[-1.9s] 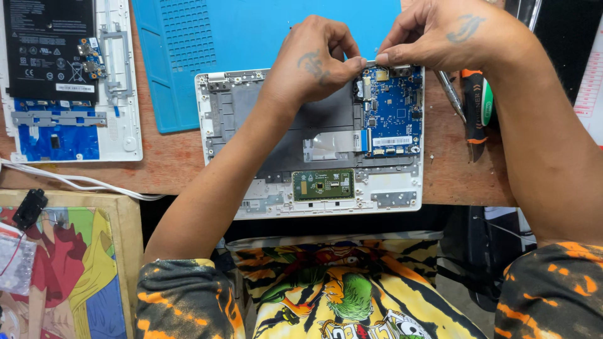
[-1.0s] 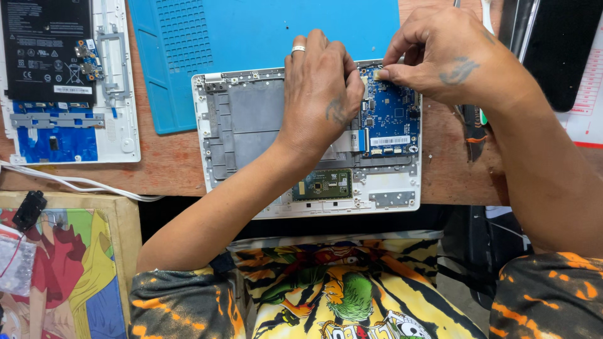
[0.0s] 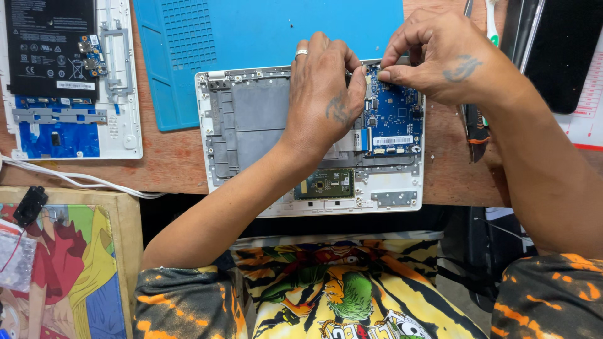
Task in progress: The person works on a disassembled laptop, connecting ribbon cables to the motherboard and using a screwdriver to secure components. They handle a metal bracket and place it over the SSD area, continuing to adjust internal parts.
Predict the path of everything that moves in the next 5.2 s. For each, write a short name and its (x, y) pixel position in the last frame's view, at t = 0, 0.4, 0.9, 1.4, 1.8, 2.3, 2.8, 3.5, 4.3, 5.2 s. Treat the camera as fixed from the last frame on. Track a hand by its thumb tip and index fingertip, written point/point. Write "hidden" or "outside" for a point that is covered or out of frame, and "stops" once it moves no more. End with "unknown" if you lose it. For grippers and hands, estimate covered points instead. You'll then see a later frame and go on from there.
left hand: (363, 71)/(350, 74) (360, 73)/(354, 66) (372, 70)/(375, 65) (371, 65)/(361, 64) (375, 70)/(358, 72) (372, 72)/(357, 69) (357, 69)/(354, 64) (356, 68)/(347, 65) (375, 70)/(346, 67) (360, 80)/(367, 78)
right hand: (380, 76)/(390, 63) (383, 86)/(387, 73) (385, 81)/(392, 69) (392, 63)/(393, 58) (392, 68)/(393, 60) (391, 73)/(396, 63) (396, 72)/(409, 67) (389, 76)/(402, 69) (387, 83)/(401, 75) (391, 84)/(394, 75)

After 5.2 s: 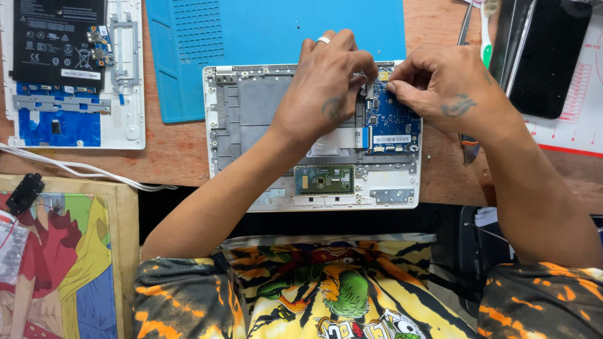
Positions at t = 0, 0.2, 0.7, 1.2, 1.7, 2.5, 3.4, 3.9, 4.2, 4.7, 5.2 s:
left hand: (363, 81)/(370, 79) (368, 82)/(372, 76) (382, 79)/(371, 76) (376, 71)/(367, 71) (385, 82)/(379, 78) stops
right hand: (392, 86)/(395, 78) (391, 87)/(392, 75) (403, 71)/(401, 58) (398, 80)/(398, 72) (393, 71)/(402, 72) (400, 63)/(406, 60) (393, 74)/(404, 65) stops

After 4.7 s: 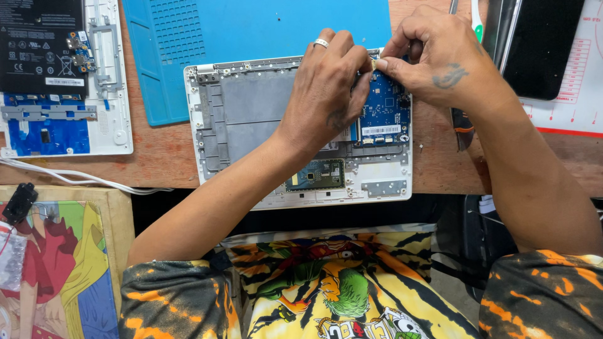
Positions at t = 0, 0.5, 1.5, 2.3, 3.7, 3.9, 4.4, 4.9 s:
left hand: (369, 74)/(359, 73) (370, 74)/(357, 76) (369, 75)/(360, 77) (365, 74)/(355, 70) (358, 60)/(352, 56) (357, 60)/(350, 59) (357, 58)/(347, 63) (350, 72)/(345, 58)
right hand: (380, 63)/(390, 56) (380, 64)/(390, 57) (381, 62)/(392, 56) (379, 64)/(391, 59) (381, 47)/(387, 42) (370, 49)/(383, 47) (373, 50)/(386, 49) (375, 45)/(383, 44)

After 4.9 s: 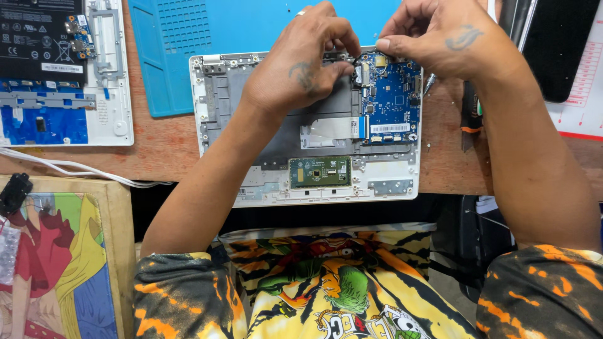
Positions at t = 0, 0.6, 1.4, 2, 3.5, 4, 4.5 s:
left hand: (357, 69)/(352, 54) (356, 73)/(345, 67) (350, 66)/(343, 62) (352, 63)/(341, 63) (377, 61)/(343, 61) (373, 65)/(346, 53) (361, 56)/(343, 41)
right hand: (383, 42)/(390, 41) (374, 48)/(383, 45) (390, 58)/(385, 40) (370, 65)/(386, 41) (441, 196)/(469, 184) (397, 61)/(408, 47) (397, 52)/(412, 42)

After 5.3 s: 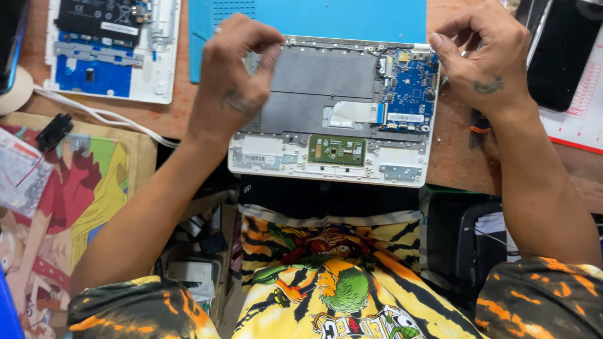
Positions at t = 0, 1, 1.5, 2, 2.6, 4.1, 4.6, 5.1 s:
left hand: (276, 47)/(277, 47) (251, 46)/(253, 38) (299, 54)/(301, 49) (303, 53)/(303, 53) (301, 54)/(301, 44) outside outside (216, 10)/(223, 6)
right hand: (444, 39)/(447, 37) (448, 27)/(455, 29) (443, 31)/(451, 32) (442, 33)/(449, 34) (453, 30)/(459, 33) (449, 41)/(456, 36) (450, 47)/(458, 39) (446, 43)/(450, 33)

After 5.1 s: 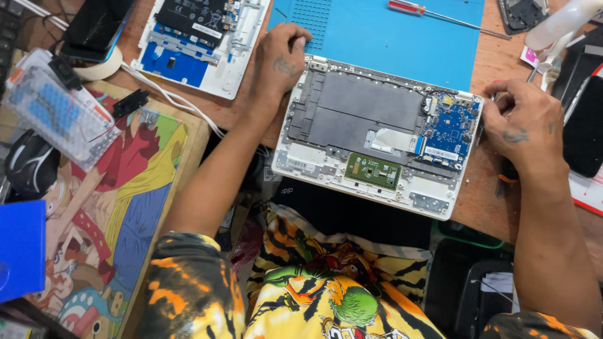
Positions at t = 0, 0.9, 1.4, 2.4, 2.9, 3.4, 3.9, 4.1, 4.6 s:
small blue USB port circuit board: (231, 13) (236, 15) (245, 10) (312, 84) (314, 85) (312, 82) stops
left hand: (302, 37)/(308, 36) (233, 8)/(217, 12) (259, 13)/(242, 13) (313, 73)/(307, 71) (324, 90)/(310, 83) (323, 80)/(310, 88) (322, 83)/(303, 86) (321, 78)/(300, 88) (321, 81)/(301, 80)

